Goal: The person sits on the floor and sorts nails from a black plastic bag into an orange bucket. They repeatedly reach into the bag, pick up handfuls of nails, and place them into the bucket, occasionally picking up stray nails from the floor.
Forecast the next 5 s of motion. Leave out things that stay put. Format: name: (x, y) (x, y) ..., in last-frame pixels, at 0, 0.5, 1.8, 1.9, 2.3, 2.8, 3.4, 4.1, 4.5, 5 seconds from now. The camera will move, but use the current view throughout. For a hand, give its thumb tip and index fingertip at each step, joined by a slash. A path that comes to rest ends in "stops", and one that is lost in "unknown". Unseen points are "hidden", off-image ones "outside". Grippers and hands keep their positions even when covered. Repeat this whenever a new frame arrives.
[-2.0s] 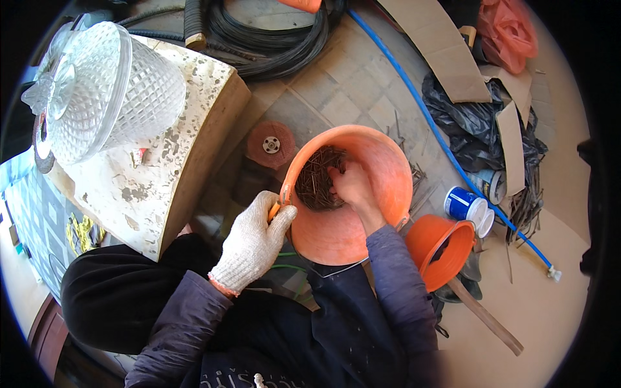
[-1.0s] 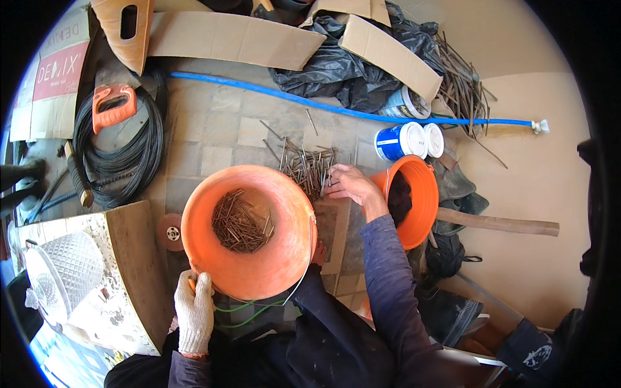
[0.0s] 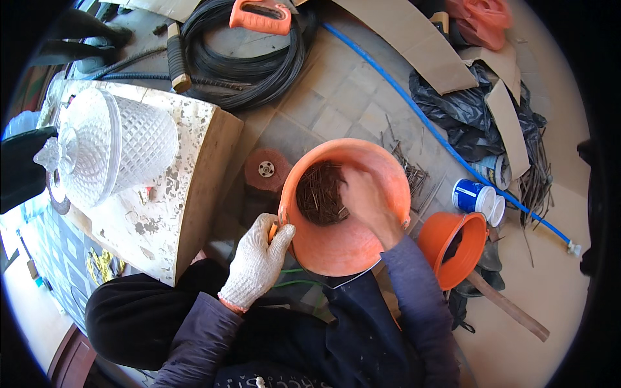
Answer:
right hand: (345, 183)/(341, 173) (329, 198)/(332, 192) (372, 193)/(371, 185) (341, 188)/(337, 179) (349, 197)/(348, 195) (368, 197)/(365, 193) (344, 191)/(345, 191) (421, 173)/(420, 174) (344, 216)/(351, 209) (343, 190)/(348, 184)

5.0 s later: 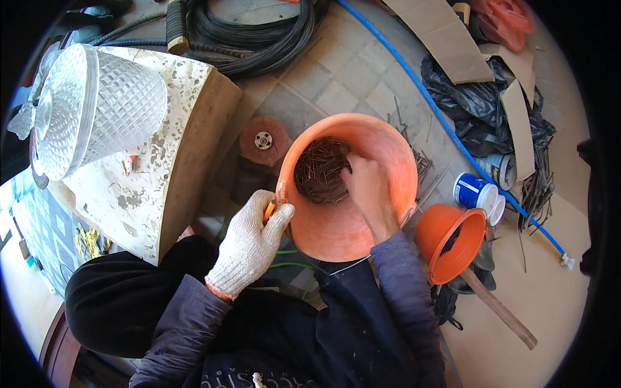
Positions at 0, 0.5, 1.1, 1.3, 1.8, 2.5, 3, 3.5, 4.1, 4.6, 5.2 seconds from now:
right hand: (343, 171)/(349, 165) (353, 178)/(366, 173) (342, 169)/(347, 161) (352, 170)/(355, 163) (363, 189)/(361, 187) (332, 197)/(327, 191) (367, 177)/(369, 174) (393, 197)/(395, 202) (342, 153)/(348, 153) (446, 179)/(439, 177) (385, 182)/(388, 175)

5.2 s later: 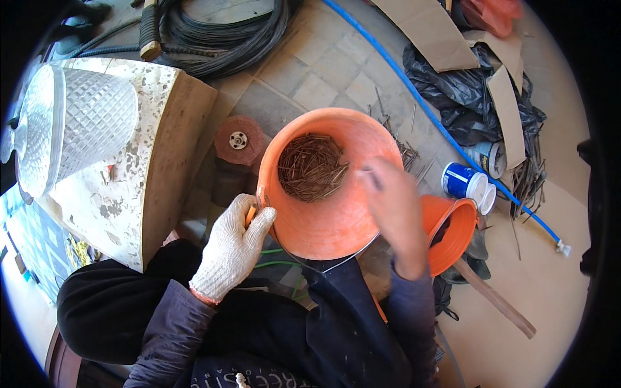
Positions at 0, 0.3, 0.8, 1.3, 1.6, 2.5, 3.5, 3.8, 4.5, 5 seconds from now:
right hand: (367, 175)/(370, 168) (335, 178)/(335, 171) (324, 176)/(318, 162) (359, 174)/(355, 162) (335, 160)/(325, 147) (367, 179)/(364, 176) (315, 188)/(314, 184) (427, 168)/(424, 169) (331, 170)/(328, 159) (305, 183)/(298, 177)

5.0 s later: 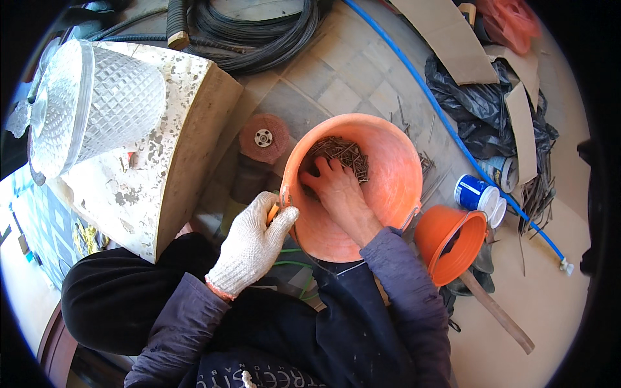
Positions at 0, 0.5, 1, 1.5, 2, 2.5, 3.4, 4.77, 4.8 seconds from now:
orange bucket with nails: (351, 187) (351, 188) (351, 188) (351, 187) (350, 188) (350, 188) (349, 187) (325, 186) (323, 186)
short orange pencil: (273, 211) (272, 213) (273, 213) (273, 211) (268, 213) (269, 214) (266, 215) (249, 208) (250, 206)
left hand: (294, 213)/(282, 212) (294, 213)/(282, 213) (295, 213)/(283, 212) (295, 212)/(283, 212) (291, 214)/(278, 214) (290, 212)/(278, 219) (289, 213)/(276, 214) (277, 207)/(266, 213) (278, 209)/(266, 213)
right hand: (324, 185)/(316, 178) (380, 185)/(380, 186) (361, 202)/(360, 206) (338, 153)/(340, 152) (422, 173)/(419, 175) (346, 186)/(352, 152) (329, 175)/(331, 152) (308, 193)/(307, 183) (311, 194)/(309, 184)

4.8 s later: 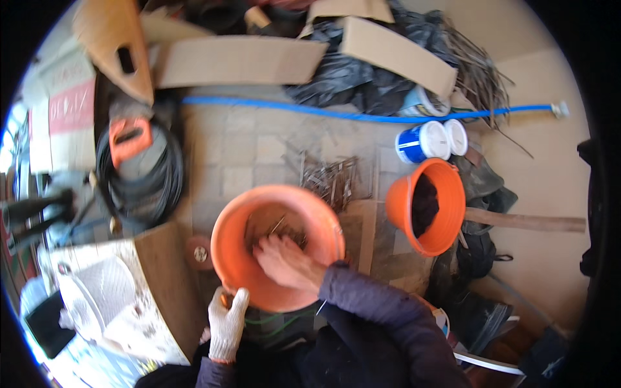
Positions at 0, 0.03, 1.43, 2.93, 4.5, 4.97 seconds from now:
orange bucket with nails: (278, 248) (278, 248) (202, 197) (216, 198) stops
short orange pencil: (225, 301) (225, 300) hidden (288, 108) (307, 52) (287, 45)
black plastic bag of nails: (344, 87) (344, 87) (344, 87) (334, 102) (347, 104) (336, 106)
crumpled black plastic bag: (422, 29) (422, 29) (405, 29) (421, 40) stops
left hand: (244, 290)/(240, 297) (245, 290)/(241, 297) (212, 264)/(209, 253) (303, 114)/(290, 108) (323, 57)/(324, 57) (306, 47)/(303, 48)
right hand: (268, 262)/(264, 255) (268, 263)/(264, 255) (404, 17)/(402, 18) (298, 154)/(293, 136) (328, 114)/(323, 103) (336, 142)/(321, 128)

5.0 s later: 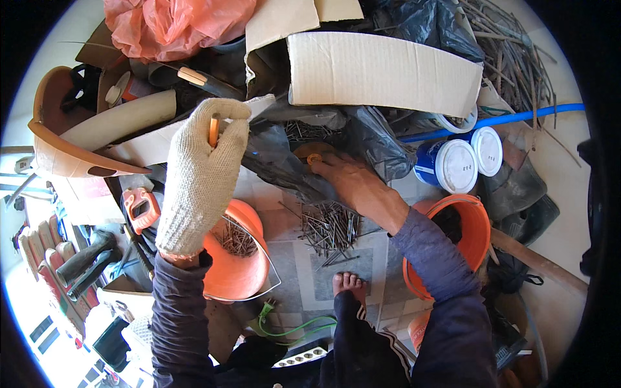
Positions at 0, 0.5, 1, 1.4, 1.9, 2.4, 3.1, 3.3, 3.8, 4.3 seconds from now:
orange bucket with nails: (228, 250) (228, 250) (228, 250) (228, 250) (228, 250) (228, 250) (222, 240) (232, 229) (250, 212) (250, 250)
short orange pencil: (213, 132) (203, 136) (197, 170) (189, 210) (201, 195) (235, 189) (156, 246) (175, 291) (194, 282) (195, 282)
black plastic bag of nails: (315, 155) (311, 158) (321, 165) (311, 165) (308, 168) (312, 152) (320, 147) stops
left hand: (236, 125)/(238, 118) (231, 123)/(229, 117) (238, 164)/(244, 158) (224, 195)/(224, 186) (239, 195)/(237, 177) (236, 194)/(241, 169) (181, 239)/(167, 226) (187, 278)/(175, 276) (208, 271)/(204, 275) (211, 268)/(206, 281)
right hand: (332, 180)/(314, 166) (369, 136)/(364, 119) (301, 148)/(293, 135) (330, 157)/(320, 149) (326, 122)/(319, 119) (333, 123)/(323, 114) (321, 194)/(319, 184) (241, 264)/(236, 253) (224, 224)/(218, 201) (208, 271)/(203, 252)

